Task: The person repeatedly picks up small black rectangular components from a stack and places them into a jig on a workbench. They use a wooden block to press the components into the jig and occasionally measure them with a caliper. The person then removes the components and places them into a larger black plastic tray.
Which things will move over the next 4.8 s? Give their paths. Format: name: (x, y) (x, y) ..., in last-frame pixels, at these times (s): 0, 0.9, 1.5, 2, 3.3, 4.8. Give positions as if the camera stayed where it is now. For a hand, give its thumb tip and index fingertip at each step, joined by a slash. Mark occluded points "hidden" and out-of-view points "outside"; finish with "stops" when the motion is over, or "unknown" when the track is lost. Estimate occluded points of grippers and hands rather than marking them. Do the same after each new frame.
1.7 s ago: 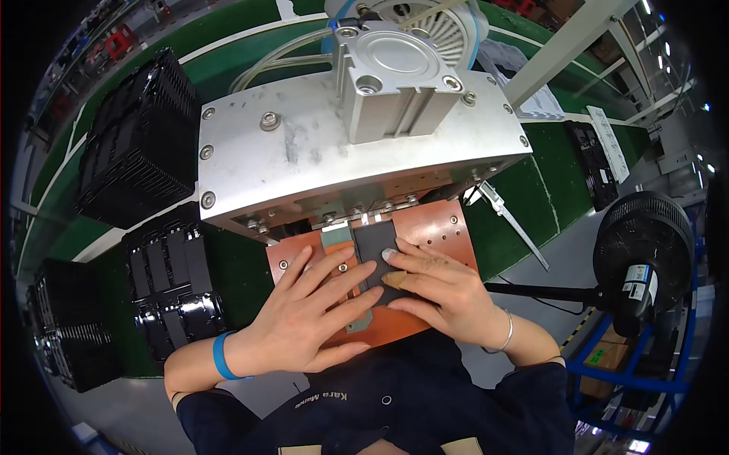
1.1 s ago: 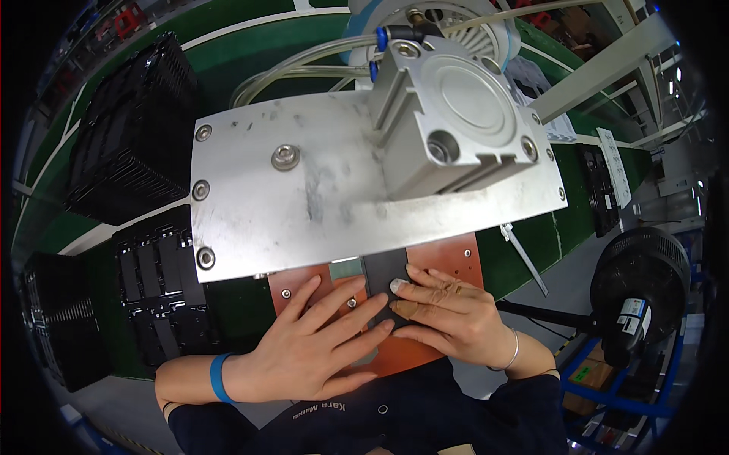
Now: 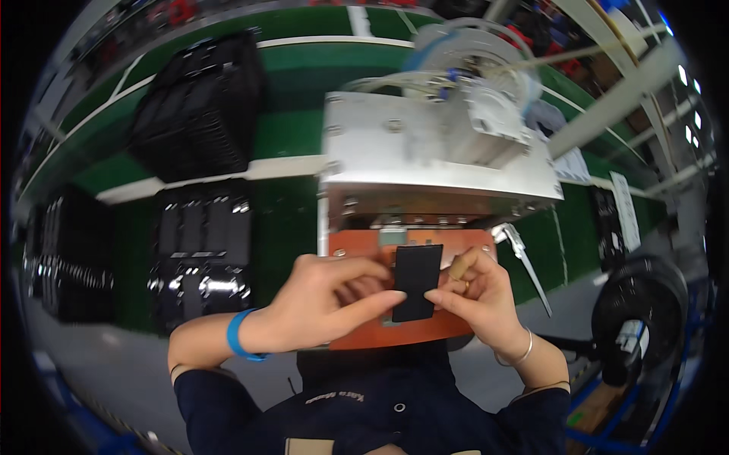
black rectangular battery cell: (416, 282) (173, 288) (170, 291) stops
black rectangular battery cell: (238, 237) (239, 220) (432, 294) (423, 299) (417, 267) (429, 277)
left hand: (395, 299)/(384, 284) (173, 293)/(171, 278) (201, 284)/(183, 252) (400, 365)/(420, 321) (397, 356)/(416, 300) (393, 321)/(400, 299)
right hand: (433, 297)/(448, 279) (252, 231)/(248, 224) (452, 299)/(443, 285) (428, 278)/(424, 263) (428, 312)/(428, 285) (446, 285)/(460, 262)

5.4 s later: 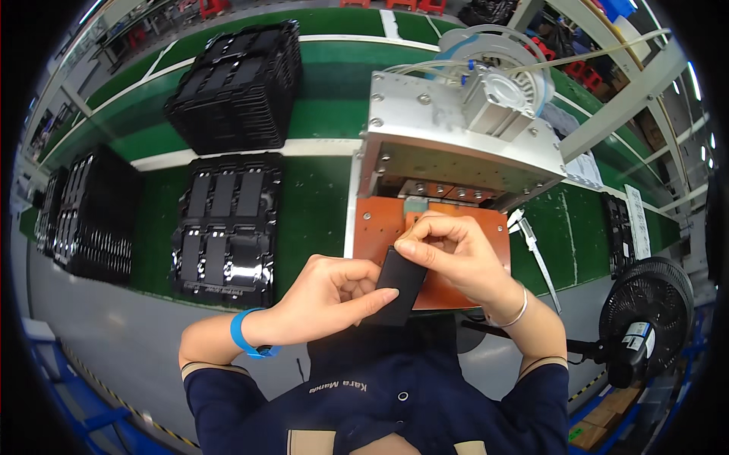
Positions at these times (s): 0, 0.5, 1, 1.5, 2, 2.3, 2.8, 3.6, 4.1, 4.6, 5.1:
black rectangular battery cell: (190, 257) (190, 257) (190, 257) (190, 257) (190, 257) (165, 247) (101, 164) (194, 88) (201, 80) stops
black rectangular battery cell: (398, 286) (229, 243) (244, 260) (244, 260) (244, 260) (233, 260) (161, 166) (237, 84) (252, 69) stops
black plastic tray: (227, 227) (227, 227) (227, 227) (227, 227) (227, 227) (209, 221) (155, 128) (237, 63) stops
left hand: (389, 295)/(383, 299) (229, 249)/(228, 243) (178, 249)/(165, 238) (198, 256)/(188, 236) (169, 255)/(165, 254) (141, 246)/(144, 237) (83, 163)/(92, 151) (177, 89)/(173, 90) (179, 103)/(163, 100) (215, 192)/(193, 195) (201, 184)/(196, 189)
right hand: (403, 249)/(396, 250) (444, 227)/(445, 233) (438, 235)/(437, 235) (435, 240)/(435, 240) (427, 249)/(426, 247) (425, 252)/(423, 248) (422, 257)/(422, 251) (418, 265)/(420, 259) (419, 257)/(419, 242) (251, 190)/(253, 185) (251, 192)/(257, 188)

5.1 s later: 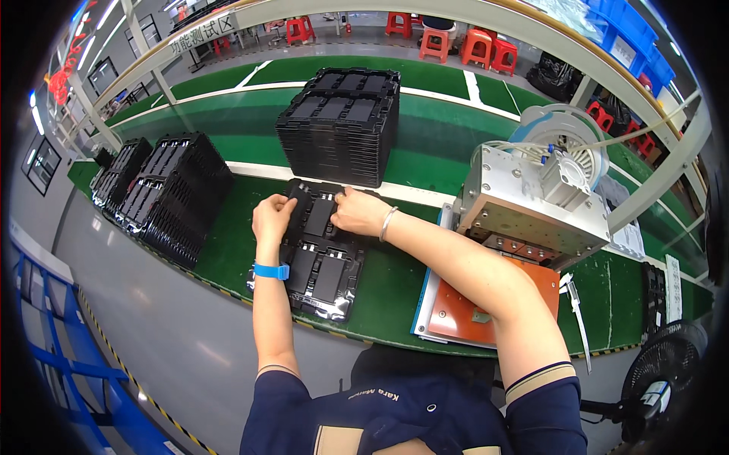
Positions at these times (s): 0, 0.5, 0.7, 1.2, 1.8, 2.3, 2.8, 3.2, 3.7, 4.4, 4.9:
black rectangular battery cell: (345, 222) (513, 299) (506, 304) (504, 305) (503, 300) (499, 308) (499, 291) (494, 306) (493, 303) (505, 291) (301, 194)
black rectangular battery cell: (294, 212) (357, 252) stops
left hand: (293, 201)/(285, 204) (350, 249)/(331, 247) (411, 275)/(404, 256) (461, 372)/(492, 335) (462, 367)/(490, 330) (462, 353)/(485, 316) (463, 359)/(486, 323) (462, 362)/(482, 327) (460, 358)/(482, 325) (473, 293)/(473, 285) (299, 203)/(295, 194)
right hand: (342, 221)/(348, 218) (520, 306)/(516, 287) (517, 317)/(513, 300) (506, 297)/(506, 279) (505, 327)/(514, 308) (492, 340)/(502, 309) (494, 328)/(503, 304) (495, 332)/(502, 309) (499, 330)/(501, 307) (517, 298)/(528, 291) (436, 296)/(440, 284)

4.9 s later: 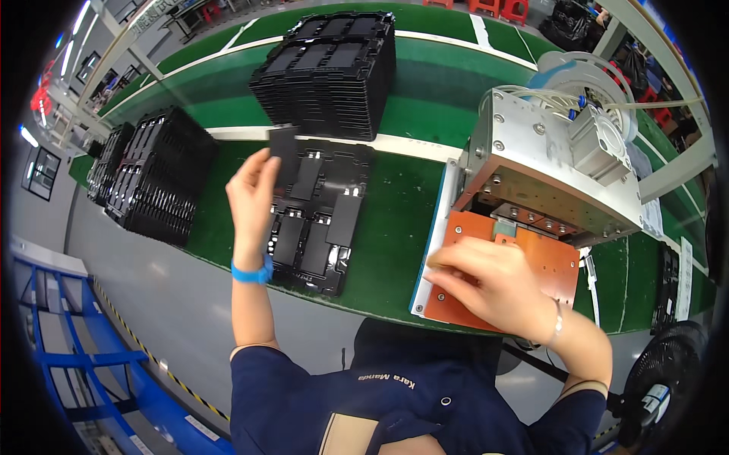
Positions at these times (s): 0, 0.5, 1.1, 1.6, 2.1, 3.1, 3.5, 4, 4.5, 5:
black rectangular battery cell: (282, 156) (280, 178) stops
black rectangular battery cell: (344, 218) (345, 226) (529, 283) (511, 289) (511, 291) (511, 263) (508, 278) (512, 264) (522, 271) (314, 170)
left hand: (281, 166)/(278, 156) (281, 181)/(276, 160) (269, 168)/(266, 144) (471, 357)/(505, 306) (471, 355)/(504, 308) (472, 339)/(498, 292) (474, 344)/(496, 300) (472, 337)/(491, 299) (495, 282)/(487, 267) (319, 172)/(318, 162)
right hand: (435, 274)/(439, 261) (340, 230)/(343, 222) (531, 295)/(529, 280) (520, 277)/(520, 258) (518, 274)/(514, 254) (509, 307)/(516, 283) (509, 313)/(515, 291) (514, 319)/(516, 279) (529, 288)/(544, 273) (490, 325)/(498, 308)

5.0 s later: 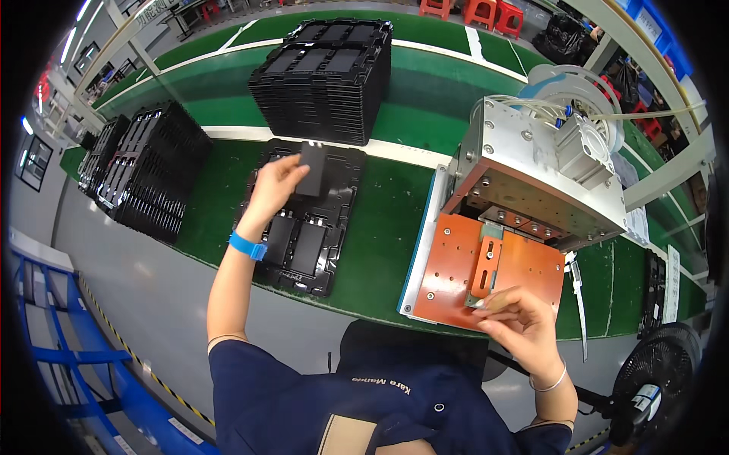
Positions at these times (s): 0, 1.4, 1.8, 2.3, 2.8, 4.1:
black rectangular battery cell: (311, 169) (333, 183) stops
black rectangular battery cell: hidden (314, 161) (353, 183) (359, 181) stops
black rectangular battery cell: hidden (275, 229) (481, 285) (505, 288) (501, 292) (497, 271)
left hand: (315, 172)/(314, 162) (313, 149)/(305, 159) (346, 169)/(335, 169) (458, 352)/(493, 307) (457, 358)/(492, 315) (459, 340)/(483, 293)
right hand: (480, 326)/(488, 309) (292, 245)/(293, 237) (490, 295)/(490, 281) (512, 283)/(512, 268) (509, 279)/(509, 257) (494, 311)/(503, 290)

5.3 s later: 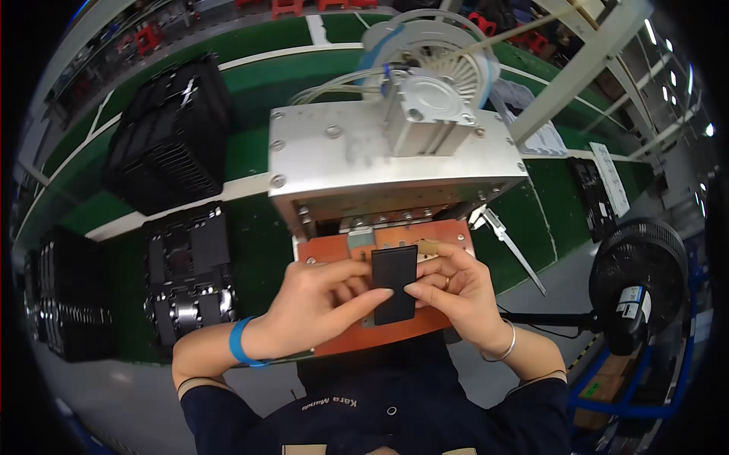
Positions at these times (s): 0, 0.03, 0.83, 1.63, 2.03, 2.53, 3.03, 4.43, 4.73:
black rectangular battery cell: (216, 241) (216, 241) (223, 240) (417, 280) (401, 294) stops
black rectangular battery cell: (394, 284) (389, 287) (185, 250) (178, 255) stops
left hand: (377, 294)/(368, 292) (378, 293)/(368, 294) (176, 244)/(167, 229) (172, 234)/(170, 217) (380, 362)/(397, 314) (387, 369)/(401, 321) (383, 367)/(397, 319) (385, 367)/(392, 315) (384, 367)/(392, 316)
right hand: (417, 288)/(419, 243) (411, 291)/(412, 245) (228, 243)/(219, 235) (432, 287)/(415, 273) (415, 276)/(404, 265) (407, 274)/(394, 253) (413, 290)/(409, 267) (411, 319)/(407, 291) (411, 321)/(409, 291)

